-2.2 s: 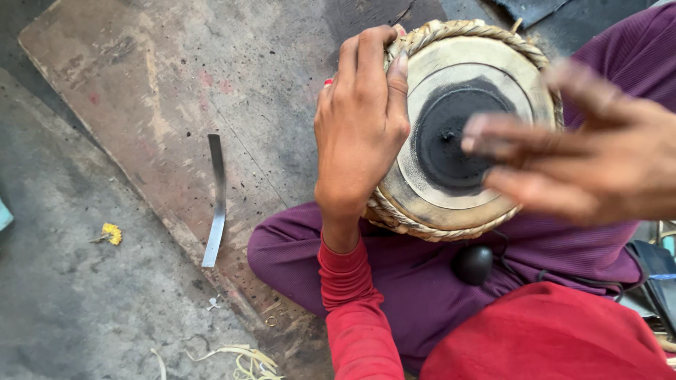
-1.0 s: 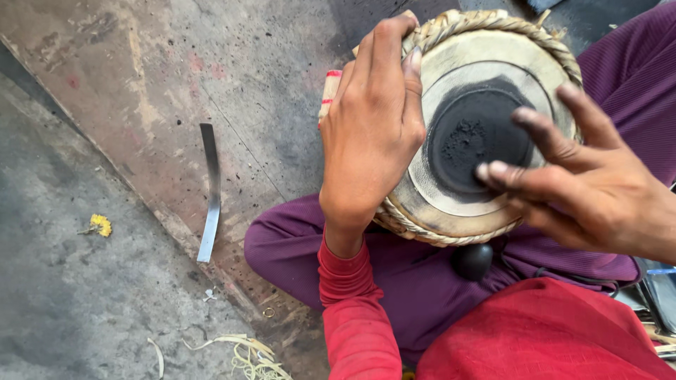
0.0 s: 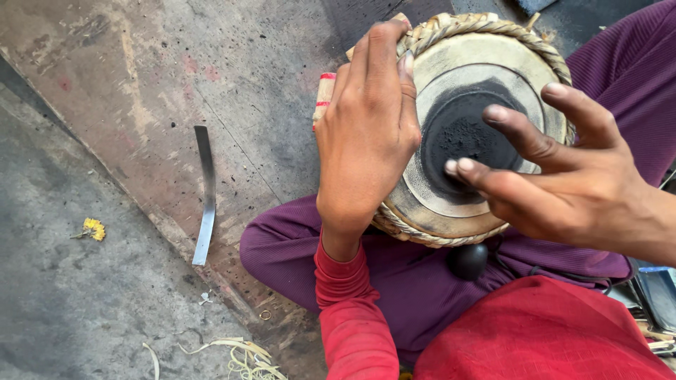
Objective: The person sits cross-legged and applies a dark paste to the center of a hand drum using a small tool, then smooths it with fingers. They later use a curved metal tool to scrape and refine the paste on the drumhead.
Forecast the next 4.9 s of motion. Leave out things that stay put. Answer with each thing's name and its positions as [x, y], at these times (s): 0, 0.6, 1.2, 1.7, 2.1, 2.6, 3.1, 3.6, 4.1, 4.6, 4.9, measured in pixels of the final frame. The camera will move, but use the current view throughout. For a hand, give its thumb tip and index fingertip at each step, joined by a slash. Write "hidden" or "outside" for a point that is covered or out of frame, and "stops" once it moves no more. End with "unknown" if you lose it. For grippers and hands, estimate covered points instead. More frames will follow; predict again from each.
left hand: [402, 63]/[399, 26] [394, 73]/[397, 26] [384, 75]/[386, 30] [392, 72]/[397, 25] [383, 87]/[387, 22] [401, 65]/[381, 25] [403, 67]/[385, 25] [400, 67]/[386, 26] [397, 77]/[390, 28] [391, 76]/[384, 27] [391, 78]/[384, 34]
right hand: [502, 179]/[469, 160] [481, 185]/[463, 162] [480, 184]/[472, 162] [467, 160]/[451, 139] [499, 169]/[514, 140] [503, 201]/[475, 177] [491, 162]/[475, 158] [496, 189]/[477, 166] [507, 148]/[479, 118] [483, 195]/[461, 183] [496, 140]/[481, 109]

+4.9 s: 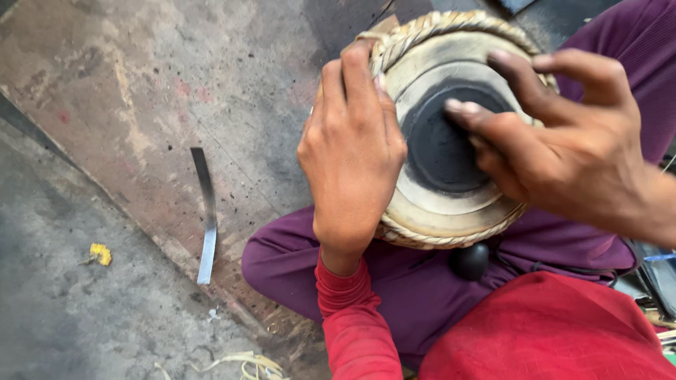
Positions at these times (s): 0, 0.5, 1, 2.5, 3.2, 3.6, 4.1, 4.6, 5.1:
tabla drum with black center: [456, 134] [461, 132] [460, 132] [454, 129] [454, 129] [457, 130] [454, 129] [457, 128] [457, 119]
left hand: [375, 88]/[363, 47] [347, 93]/[318, 77] [413, 84]/[392, 37] [401, 83]/[383, 47] [406, 83]/[387, 50] [409, 84]/[389, 51] [406, 84]/[385, 49] [402, 87]/[380, 57] [402, 53]/[372, 10]
right hand: [484, 140]/[465, 111] [532, 127]/[517, 78] [491, 172]/[462, 152] [469, 165]/[444, 150] [475, 173]/[452, 161] [499, 138]/[488, 107] [470, 182]/[455, 171] [501, 145]/[525, 111] [490, 165]/[463, 144]

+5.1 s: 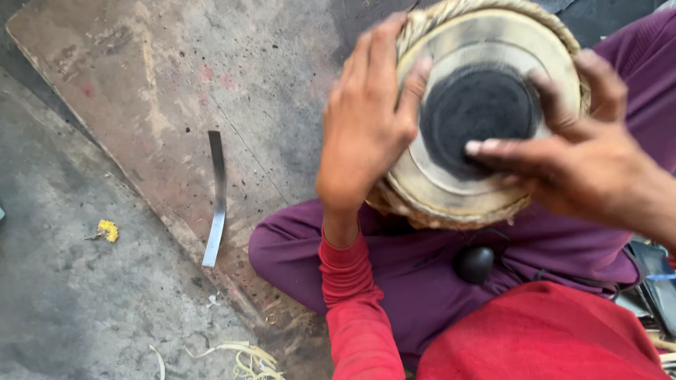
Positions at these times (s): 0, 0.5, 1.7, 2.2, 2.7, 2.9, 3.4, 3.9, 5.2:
tabla drum with black center: [475, 118] [476, 116] [481, 120] [476, 117] [474, 127] [463, 121] [463, 120] [460, 120] [469, 118]
left hand: [427, 50]/[401, 7] [435, 70]/[400, 21] [433, 69]/[403, 27] [426, 69]/[396, 26] [375, 71]/[322, 39] [402, 56]/[372, 4] [393, 60]/[381, 11] [394, 65]/[376, 18] [387, 72]/[369, 29]
right hand: [503, 168]/[478, 145] [493, 156]/[467, 138] [505, 153]/[491, 124] [496, 130]/[480, 104] [535, 125]/[541, 98] [480, 176]/[458, 168] [476, 145]/[455, 121] [467, 177]/[449, 163] [479, 212]/[476, 159]

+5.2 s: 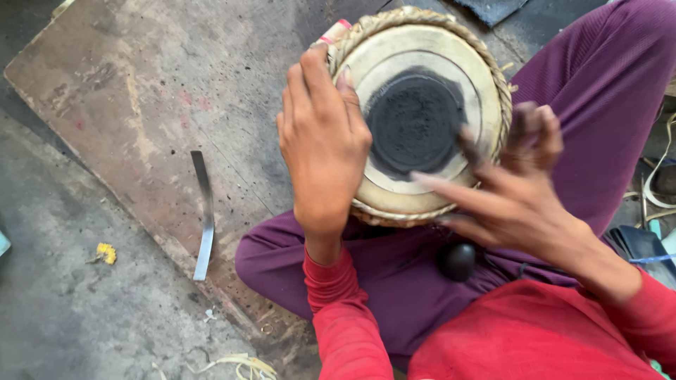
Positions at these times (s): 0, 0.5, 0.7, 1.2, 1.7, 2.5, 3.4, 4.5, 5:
tabla drum with black center: [413, 120] [398, 123] stops
curved metal scraper strip: [207, 215] [207, 215] [207, 215] [208, 195] [224, 182] [439, 225] [595, 177] [569, 172] [493, 193]
left hand: [346, 83]/[324, 45] [267, 106]/[247, 46] [210, 135]/[151, 143] [226, 168]/[171, 171] [223, 182]/[207, 178] [398, 255]/[375, 245] [510, 217]/[499, 222] [493, 189]/[478, 195] [491, 184]/[461, 197]
right hand: [451, 209]/[441, 158] [433, 205]/[417, 158] [430, 198]/[423, 146] [492, 204]/[587, 139] [512, 192]/[582, 124] [520, 234]/[473, 154] [611, 202]/[640, 106] [608, 175]/[633, 109] [554, 125]/[534, 112]

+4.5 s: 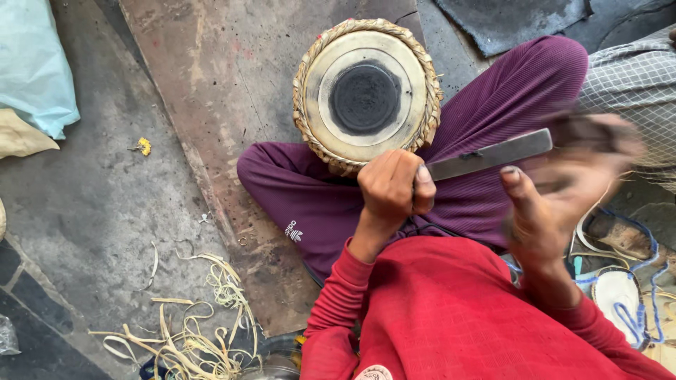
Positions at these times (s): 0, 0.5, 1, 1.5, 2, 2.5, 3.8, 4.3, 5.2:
curved metal scraper strip: [470, 163] [426, 170] [358, 145] [400, 120] [382, 67] [391, 97] [383, 67] [389, 98] [381, 91]
left hand: [426, 166]/[417, 170] [423, 161]/[403, 167] [328, 162]/[333, 171] [364, 144]/[361, 137] [329, 124]/[334, 89] [340, 158]/[344, 118] [330, 125]/[331, 89] [333, 149]/[337, 114] [334, 144]/[331, 119]
right hand: [494, 171]/[524, 132] [497, 141]/[483, 127] outside [449, 108]/[450, 103] [439, 91]/[439, 81] [434, 105]/[438, 95] [434, 96]/[437, 87] [436, 106]/[438, 94] [432, 112]/[437, 106]

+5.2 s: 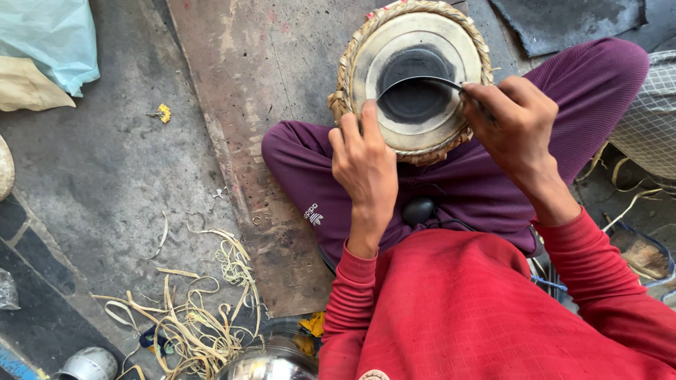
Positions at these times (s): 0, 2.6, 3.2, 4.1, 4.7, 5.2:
curved metal scraper strip: [428, 78] [278, 49] [301, 57] stops
left hand: [367, 129]/[370, 103] [288, 104]/[280, 90] outside [407, 14]/[393, 10] [407, 11]/[395, 18] [410, 3]/outside

